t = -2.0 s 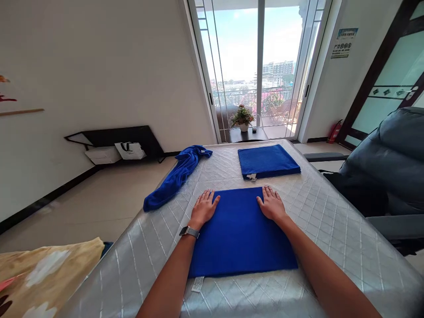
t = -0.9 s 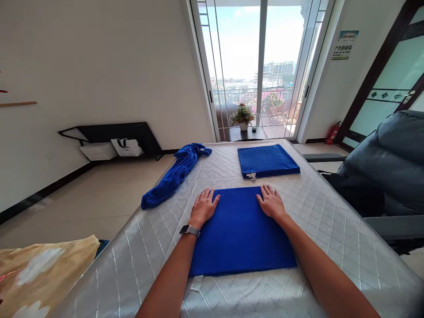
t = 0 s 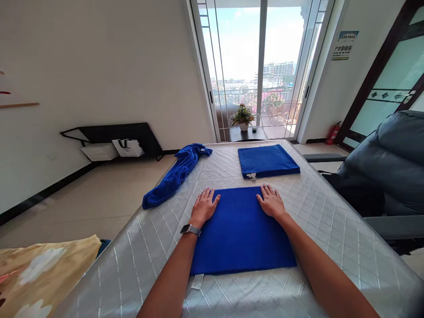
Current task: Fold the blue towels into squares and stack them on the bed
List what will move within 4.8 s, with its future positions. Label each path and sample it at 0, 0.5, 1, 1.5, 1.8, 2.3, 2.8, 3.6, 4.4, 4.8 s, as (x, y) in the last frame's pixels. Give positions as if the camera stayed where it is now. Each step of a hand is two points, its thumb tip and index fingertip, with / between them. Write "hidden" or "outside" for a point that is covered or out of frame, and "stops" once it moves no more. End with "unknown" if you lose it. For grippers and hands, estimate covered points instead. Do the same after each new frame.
blue towel: (241, 227) (241, 227) (241, 227) (241, 227) (241, 227) (231, 229) (231, 229) (230, 228) (231, 225) (234, 226)
left hand: (219, 196)/(214, 189) (219, 196)/(214, 189) (267, 197)/(264, 189) (214, 197)/(210, 190) (209, 197)/(205, 190) (202, 195)/(203, 192) (203, 193)/(202, 189) (202, 192)/(203, 188) (206, 196)/(209, 190) (207, 197)/(208, 190)
right hand: (258, 195)/(261, 186) (258, 195)/(262, 185) (262, 197)/(261, 186) (259, 194)/(262, 186) (263, 191)/(265, 184) (272, 188)/(270, 186) (269, 190)/(266, 187) (270, 189)/(266, 184) (261, 193)/(262, 184) (262, 194)/(263, 185)

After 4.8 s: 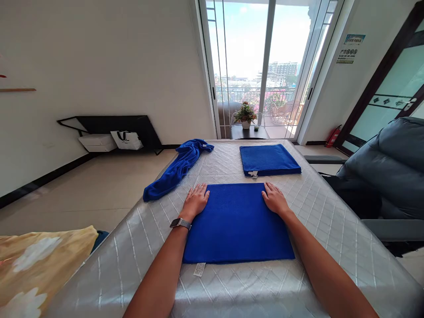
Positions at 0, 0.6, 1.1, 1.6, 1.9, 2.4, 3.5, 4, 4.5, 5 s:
left hand: (208, 193)/(209, 186) (267, 196)/(265, 187) (221, 191)/(217, 184) (219, 192)/(213, 184) (219, 191)/(213, 183) (268, 212)/(263, 197) (215, 202)/(206, 192) (232, 210)/(226, 195) (269, 212)/(264, 198) (208, 220)/(199, 206)
right hand: (263, 192)/(264, 184) (263, 194)/(263, 184) (261, 192)/(264, 183) (261, 194)/(264, 184) (259, 197)/(263, 187) (261, 198)/(263, 187) (262, 203)/(266, 192) (262, 207)/(267, 195) (264, 208)/(267, 196) unknown

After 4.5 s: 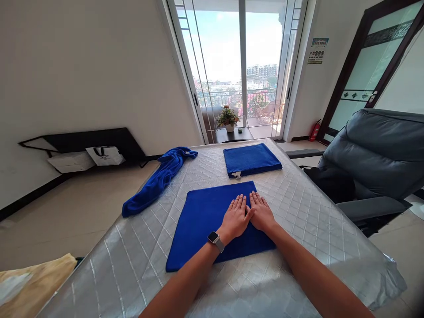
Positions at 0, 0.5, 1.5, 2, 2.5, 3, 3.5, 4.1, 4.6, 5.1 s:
left hand: (252, 209)/(247, 197) (193, 226)/(184, 214) (258, 231)/(255, 211) (192, 255)/(186, 233) (190, 255)/(185, 233) (231, 227)/(230, 207) (222, 210)/(217, 198) (192, 203)/(186, 195) (196, 204)/(190, 195) (252, 191)/(249, 183)

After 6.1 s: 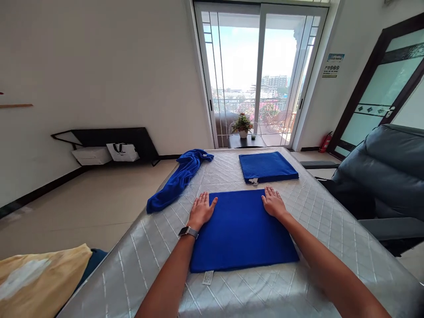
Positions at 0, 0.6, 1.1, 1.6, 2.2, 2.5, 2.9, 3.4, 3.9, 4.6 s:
left hand: (217, 199)/(208, 193) (218, 198)/(211, 190) (264, 206)/(257, 197) (217, 213)/(207, 205) (248, 220)/(241, 204) (275, 227)/(267, 210) (218, 237)/(211, 220) (211, 239)/(206, 221) (280, 246)/(275, 222) (205, 265)/(204, 248)
right hand: (263, 196)/(266, 188) (263, 203)/(267, 194) (265, 204)/(267, 194) (265, 205)/(268, 195) (268, 218)/(271, 205) (269, 219)/(270, 206) (268, 218)/(271, 205) (272, 240)/(274, 223) (273, 243)/(275, 225) (276, 245)/(270, 236)

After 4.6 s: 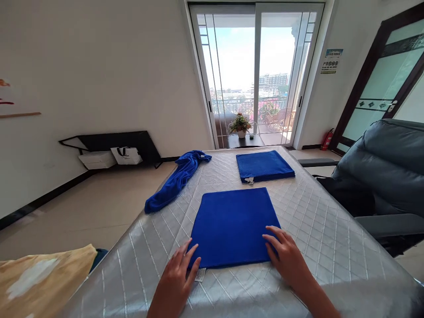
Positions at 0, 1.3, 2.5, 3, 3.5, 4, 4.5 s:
blue towel: (236, 225) (234, 229) (239, 236) (261, 239) (290, 244) (262, 128) (263, 160)
left hand: (198, 263)/(197, 246) (195, 269)/(198, 268) (180, 264)/(186, 250) unknown
right hand: (267, 243)/(262, 235) (285, 253)/(279, 255) (312, 230)/(298, 219) unknown

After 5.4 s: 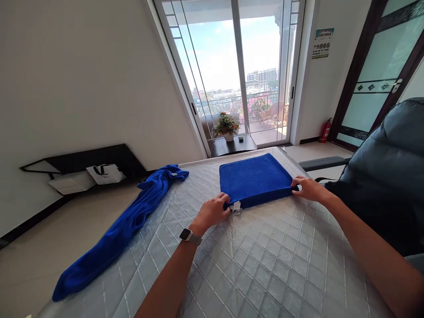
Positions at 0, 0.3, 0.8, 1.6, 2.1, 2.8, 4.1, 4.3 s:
blue towel: (131, 219) (131, 219) (131, 219) (114, 226) (115, 276) outside hidden hidden
left hand: (227, 209)/(230, 205) (229, 210)/(232, 203) (226, 212)/(229, 204) (111, 262)/(119, 253) (157, 278)/(169, 270) (182, 289)/(195, 270) unknown
right hand: (294, 192)/(290, 187) (294, 191)/(286, 186) (296, 195)/(289, 190) (295, 199)/(290, 193) (284, 230)/(281, 219) outside unknown

